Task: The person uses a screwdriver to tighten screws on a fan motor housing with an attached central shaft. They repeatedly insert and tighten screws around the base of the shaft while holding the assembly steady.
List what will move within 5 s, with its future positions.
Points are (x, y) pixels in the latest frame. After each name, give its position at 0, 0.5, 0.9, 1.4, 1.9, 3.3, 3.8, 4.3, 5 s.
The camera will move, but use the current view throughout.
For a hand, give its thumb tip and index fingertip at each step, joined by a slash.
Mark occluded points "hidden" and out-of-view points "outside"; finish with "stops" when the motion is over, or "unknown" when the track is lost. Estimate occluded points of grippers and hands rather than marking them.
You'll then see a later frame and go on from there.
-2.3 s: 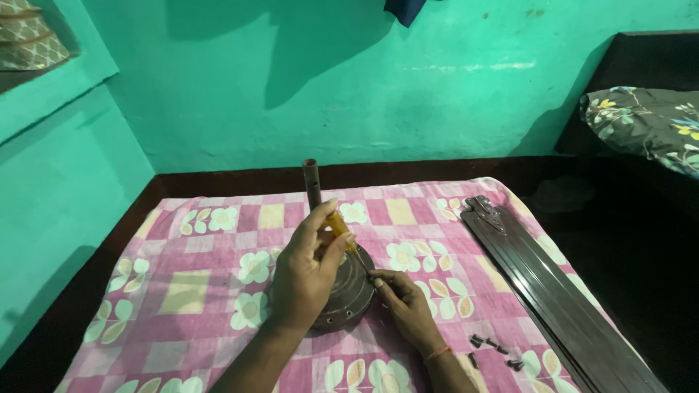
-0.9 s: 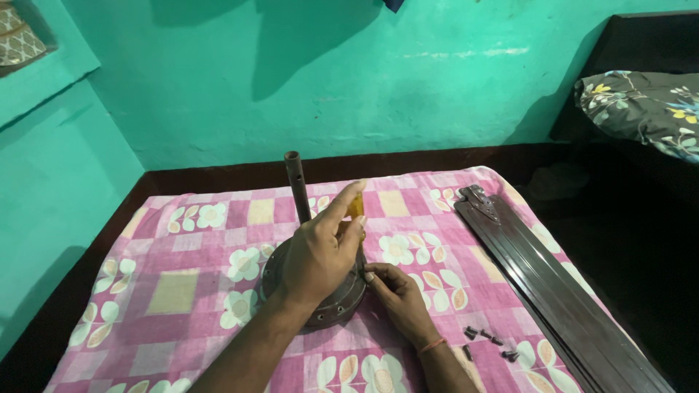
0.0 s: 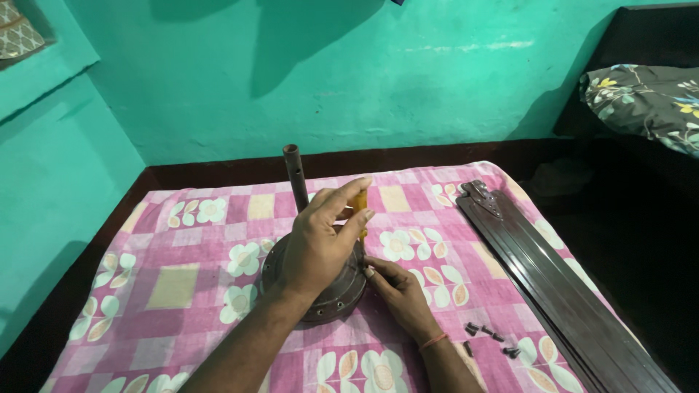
right hand: (371, 275)/(363, 264) (369, 275)/(361, 266) (370, 275)/(363, 266) (370, 275)/(362, 266) (370, 274)/(362, 268) (375, 273)/(367, 261) (359, 304)/(366, 252) stops

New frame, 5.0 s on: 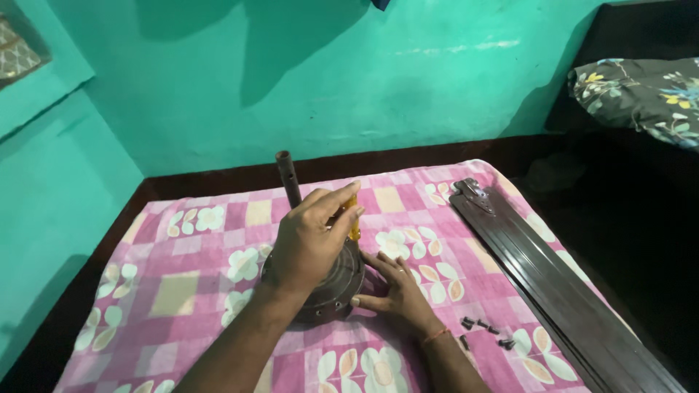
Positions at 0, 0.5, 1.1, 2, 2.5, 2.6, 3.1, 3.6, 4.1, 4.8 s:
yellow-handled screwdriver: (354, 226) (353, 223) (355, 231) (359, 221) (352, 231) (355, 231) (352, 230) (352, 228) (366, 216) (358, 218)
left hand: (358, 212)/(355, 184) (364, 212)/(360, 178) (360, 216)/(361, 186) (366, 211)/(363, 188) (358, 209)/(356, 186) (360, 206)/(358, 182) (363, 211)/(358, 184) (358, 210)/(359, 183) (376, 218)/(379, 182) (370, 213)/(371, 176)
right hand: (353, 305)/(360, 253) (349, 302)/(358, 250) (340, 315)/(362, 243) (332, 319)/(355, 243) stops

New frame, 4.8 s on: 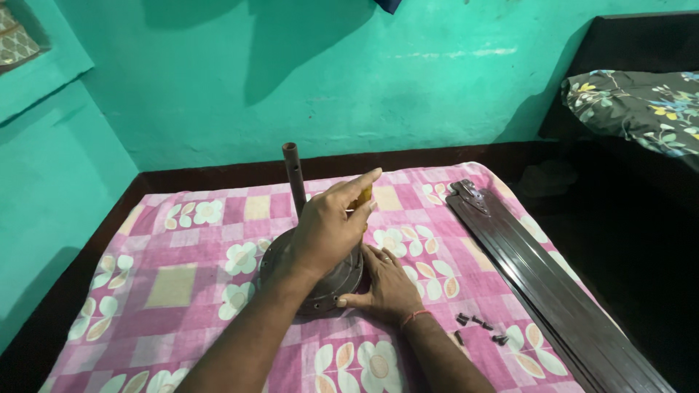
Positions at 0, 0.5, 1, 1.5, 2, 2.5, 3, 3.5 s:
yellow-handled screwdriver: (364, 210) (361, 212) (357, 208) (349, 213) (352, 214) (247, 208) (254, 275) (244, 316)
left hand: (375, 205)/(378, 169) (371, 200)/(373, 164) (379, 201)/(370, 159) (357, 199)/(358, 165) (359, 198)/(361, 161) (259, 200)/(233, 166) (275, 247)/(267, 234) (267, 273)/(260, 266)
right hand: (335, 307)/(362, 238) (335, 309)/(363, 238) (336, 308)/(362, 240) (335, 308)/(361, 238) (336, 308)/(360, 240) (335, 308)/(361, 245) (352, 286)/(362, 273) (357, 246)/(371, 260)

